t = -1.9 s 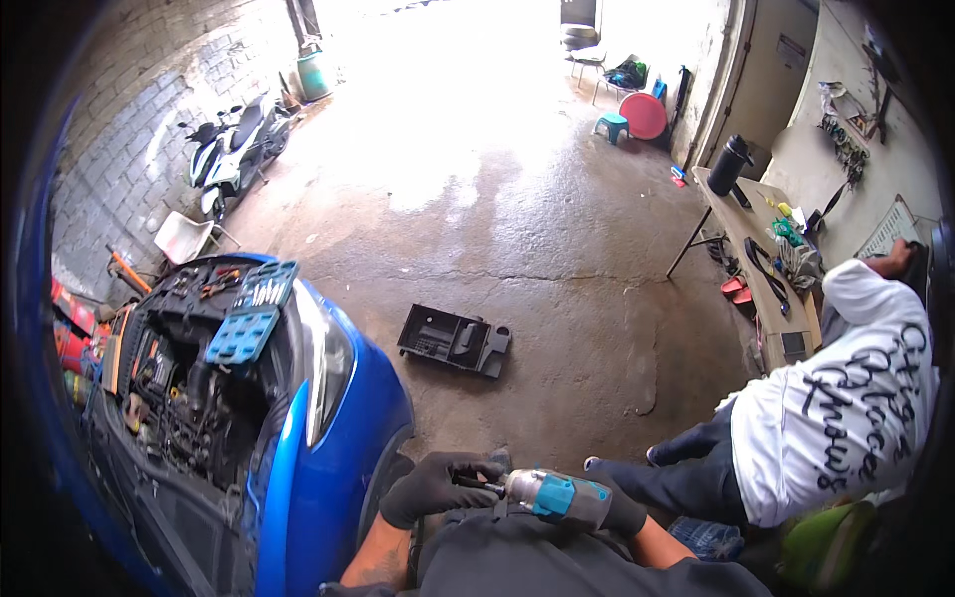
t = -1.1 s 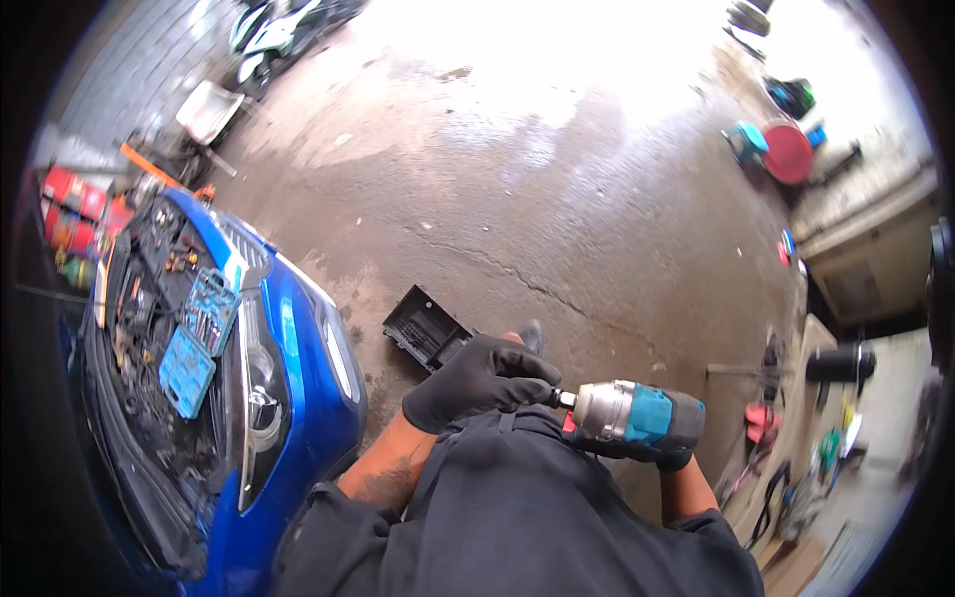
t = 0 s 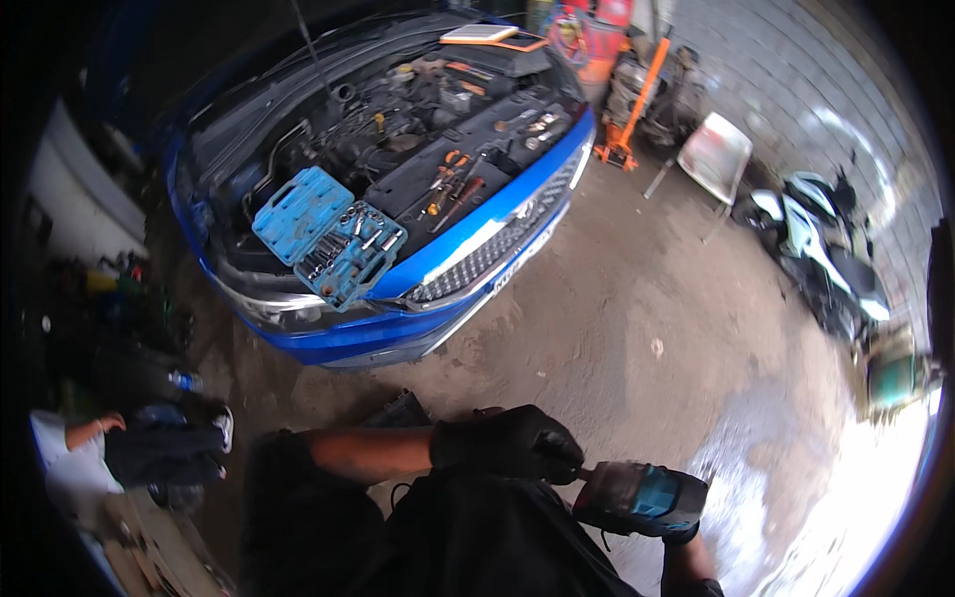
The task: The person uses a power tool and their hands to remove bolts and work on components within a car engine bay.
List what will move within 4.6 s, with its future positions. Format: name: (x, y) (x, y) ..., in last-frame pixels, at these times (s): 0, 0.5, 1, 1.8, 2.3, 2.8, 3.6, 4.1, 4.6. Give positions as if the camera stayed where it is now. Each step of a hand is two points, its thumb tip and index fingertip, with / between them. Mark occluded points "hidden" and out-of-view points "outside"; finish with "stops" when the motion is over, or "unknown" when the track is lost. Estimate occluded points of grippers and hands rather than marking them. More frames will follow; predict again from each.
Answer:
teal cordless impact wrench: (642, 500) (609, 239) (577, 112) (511, 74) (504, 67) (461, 51) (406, 92) stops
dark socket with extension bar: hidden hidden hidden (465, 111) (464, 112) (427, 77) hidden hidden hidden
left hand: (567, 477)/(576, 465) (552, 227)/(547, 225) (561, 101)/(555, 86) (426, 73)/(436, 76) (380, 87)/(411, 65) (400, 142)/(393, 154) (408, 151)/(403, 158) stops
right hand: (615, 501)/(619, 473) (547, 265)/(527, 260) (532, 154)/(514, 159) (525, 90)/(505, 86) (513, 86)/(500, 80) (460, 49)/(453, 53) (398, 96)/(400, 99) stops

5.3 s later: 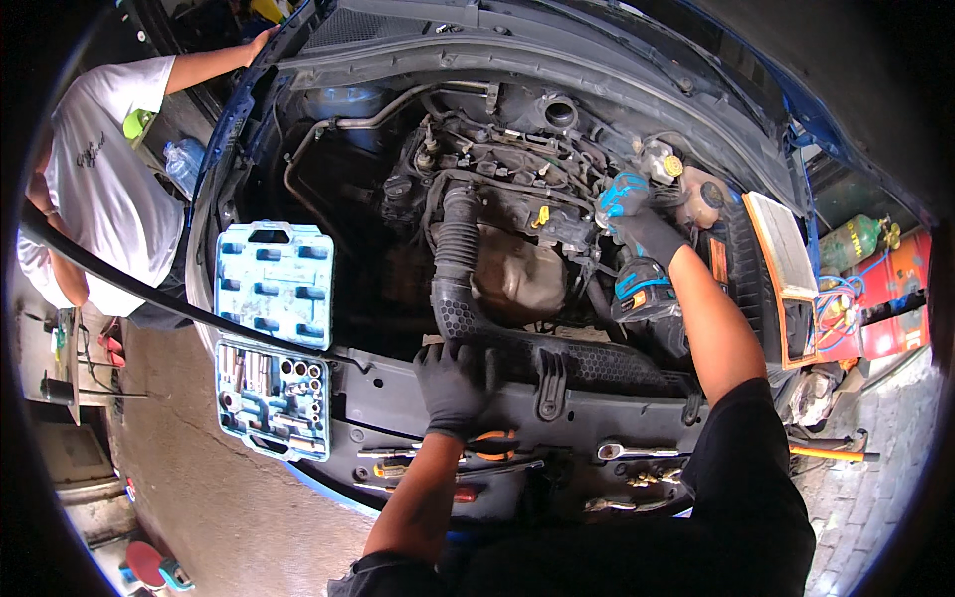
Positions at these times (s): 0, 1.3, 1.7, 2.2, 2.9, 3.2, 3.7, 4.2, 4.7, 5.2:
teal cordless impact wrench: (628, 218) (633, 226) (641, 234) (619, 220) (581, 202) (593, 206) stops
dark socket with extension bar: hidden (588, 236) (575, 244) (570, 223) hidden hidden hidden hidden hidden hidden
left hand: (486, 357)/(472, 353) (594, 247)/(584, 238) (560, 261)/(551, 255) (532, 238)/(533, 244) (502, 225)/(514, 226) (512, 237)/(527, 232) (516, 237)/(528, 235) (544, 241)/(537, 244) (546, 241)/(546, 246) (547, 242)/(546, 247)
right hand: (605, 220)/(610, 215) (623, 241)/(623, 236) (643, 241)/(634, 244) (614, 228)/(609, 228) (575, 217)/(570, 218) (581, 217)/(578, 214) (582, 221)/(577, 216) (582, 222)/(580, 216) (583, 226)/(583, 229) (584, 215)/(589, 212)

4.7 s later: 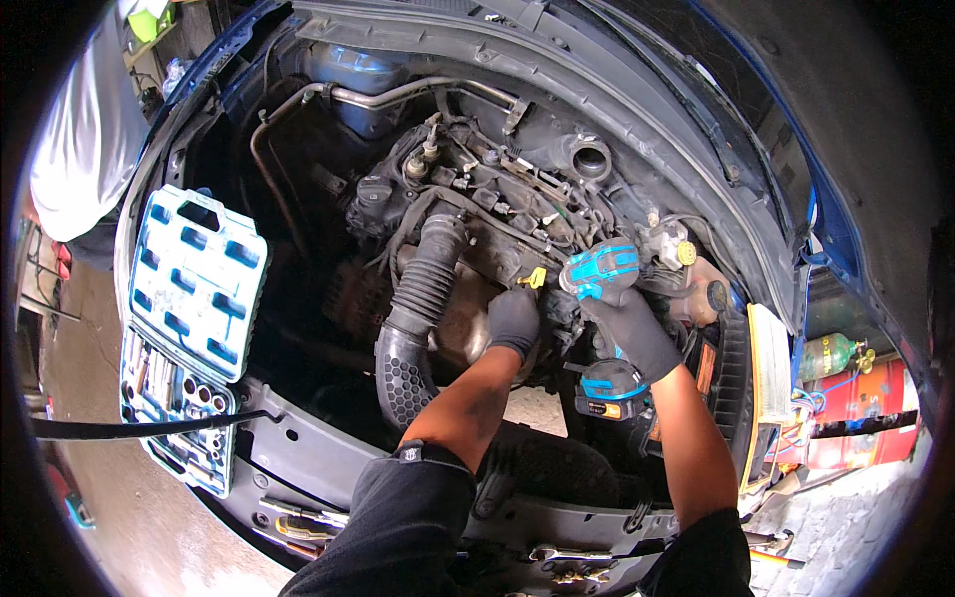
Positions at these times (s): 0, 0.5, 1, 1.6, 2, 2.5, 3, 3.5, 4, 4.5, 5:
teal cordless impact wrench: (603, 284) (606, 278) (626, 304) (672, 469) (678, 504) (669, 522) (630, 408) (559, 255) (561, 243) stops
dark socket with extension bar: hidden hidden (569, 299) (591, 377) (603, 427) (615, 483) (549, 362) hidden hidden hidden hidden
left hand: (528, 296)/(526, 301) (528, 298)/(526, 302) (529, 297)/(525, 301) (533, 299)/(535, 293) (542, 301)/(535, 301) (484, 379)/(493, 372) (372, 346)/(385, 335) (349, 306)/(371, 302) (353, 294)/(368, 305) (377, 310)/(392, 293) (388, 313)/(409, 305)
right hand: (584, 303)/(581, 303) (589, 290)/(593, 286) (617, 323)/(615, 312) (659, 476)/(662, 463) (657, 502)/(660, 488) (654, 547)/(658, 530) (619, 420)/(609, 405) (539, 260)/(545, 252) (543, 228)/(542, 230) (533, 256)/(535, 244) (532, 254)/(535, 239)

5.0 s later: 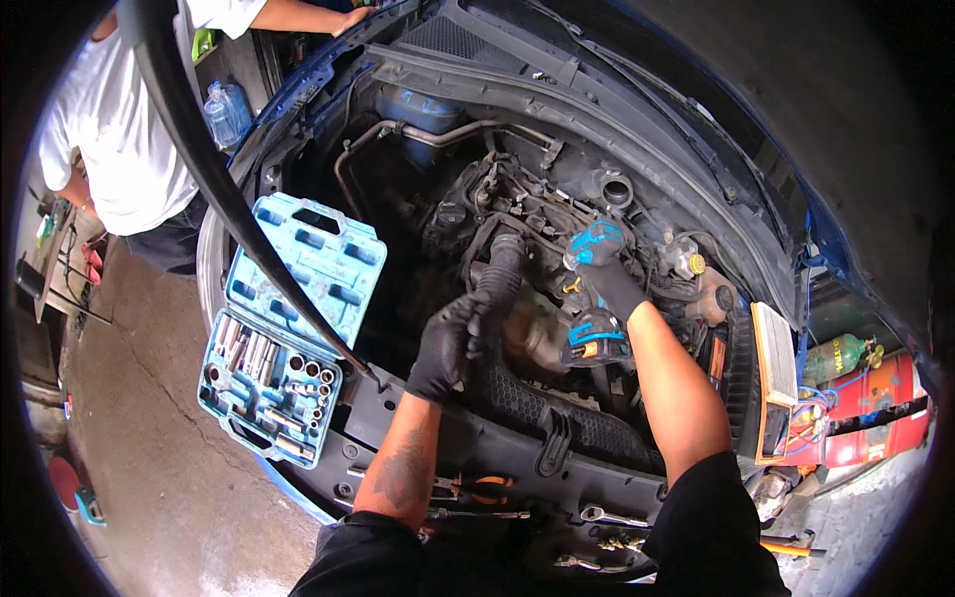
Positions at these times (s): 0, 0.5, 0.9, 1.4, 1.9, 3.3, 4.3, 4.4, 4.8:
teal cordless impact wrench: (595, 258) (585, 255) (593, 260) (654, 313) (693, 448) (687, 468) (694, 472) stops
dark socket with extension bar: hidden hidden hidden (595, 294) (646, 423) hidden hidden hidden hidden
left hand: (471, 306)/(488, 300) (545, 293)/(544, 291) (553, 286)/(554, 276) (548, 282)/(545, 285) (551, 280)/(545, 282) (602, 81)/(590, 88) (586, 52)/(576, 43) (570, 55)/(555, 55) (505, 276)/(478, 253)
right hand: (571, 266)/(573, 254) (568, 265)/(568, 260) (581, 267)/(584, 263) (649, 334)/(650, 320) (675, 483)/(681, 475) (663, 448)/(671, 437) (659, 440)/(667, 427) (660, 441)/(669, 427) (669, 438)/(678, 423)

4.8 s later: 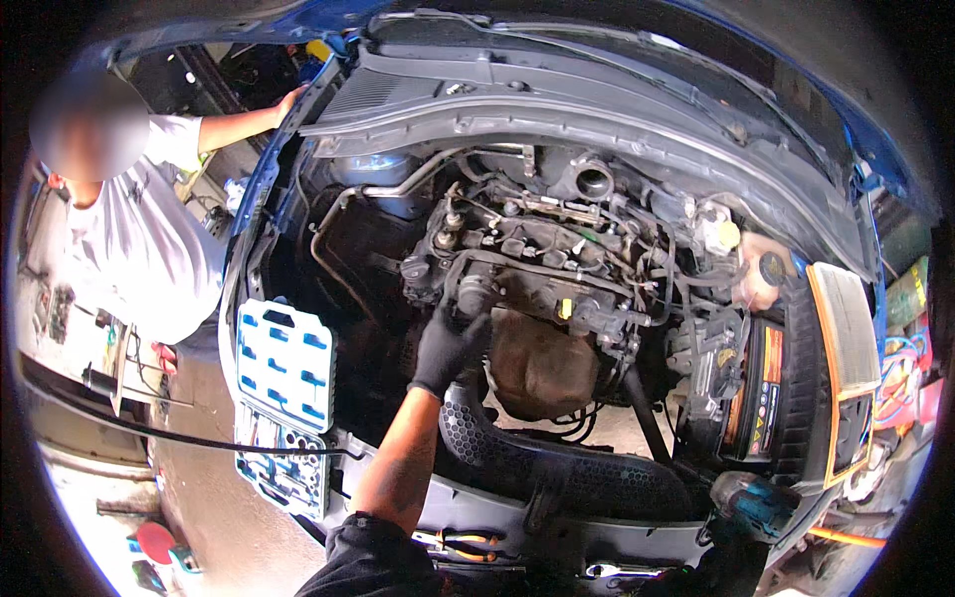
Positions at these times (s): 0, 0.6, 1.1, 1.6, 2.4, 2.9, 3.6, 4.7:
teal cordless impact wrench: (751, 510) (643, 313) (523, 273) (520, 268) (525, 266) (523, 261) (513, 264) (608, 307)
black ribbed air intake hose: (467, 331) (504, 341) (504, 339) (507, 336) (512, 336) (507, 350) (518, 348) (508, 349)
left hand: (485, 320)/(456, 301) (500, 357)/(495, 325) (504, 357)/(497, 334) (512, 356)/(499, 332) (511, 349)/(501, 328) (517, 301)/(510, 293) (519, 293)/(519, 289) (512, 290)/(508, 289)
right hand: (714, 473)/(727, 452) (645, 357)/(650, 323) (510, 287)/(529, 289) (508, 287)/(508, 277) (515, 294)/(519, 287) (514, 284)/(519, 273) (508, 288)/(516, 276) (603, 339)/(605, 316)

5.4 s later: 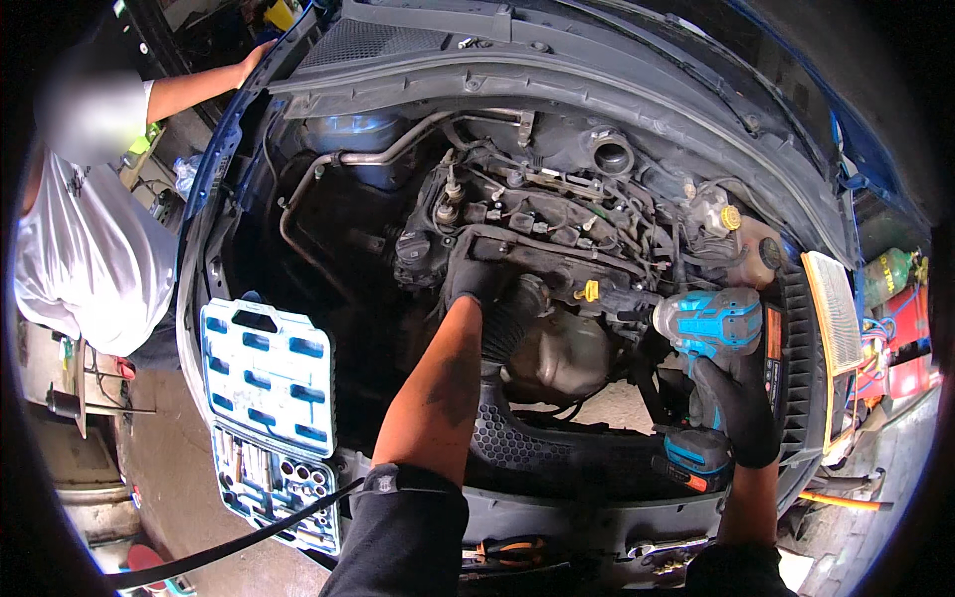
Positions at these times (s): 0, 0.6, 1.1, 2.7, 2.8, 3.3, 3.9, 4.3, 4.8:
teal cordless impact wrench: (709, 337) (657, 279) (567, 211) (473, 218) (474, 219) (478, 221) (475, 234) (457, 224) (474, 229)
dark socket with extension bar: (634, 315) (563, 263) (480, 227) hidden hidden hidden hidden hidden hidden
black ribbed air intake hose: (504, 328) (482, 341) stops
left hand: (520, 253)/(509, 236) (551, 331)/(532, 309) (557, 381)/(556, 373) (458, 281)/(477, 280) (460, 286)/(467, 283) (474, 297)/(468, 287) (473, 304)/(467, 294) (454, 297)/(458, 290) (469, 298)/(464, 293)
right hand: (704, 367)/(707, 341) (651, 314)/(647, 290) (564, 233)/(564, 239) (481, 244)/(497, 235) (481, 250)/(504, 247) (468, 249)/(479, 244) (476, 271)/(491, 268) (443, 255)/(460, 266) (471, 261)/(487, 253)

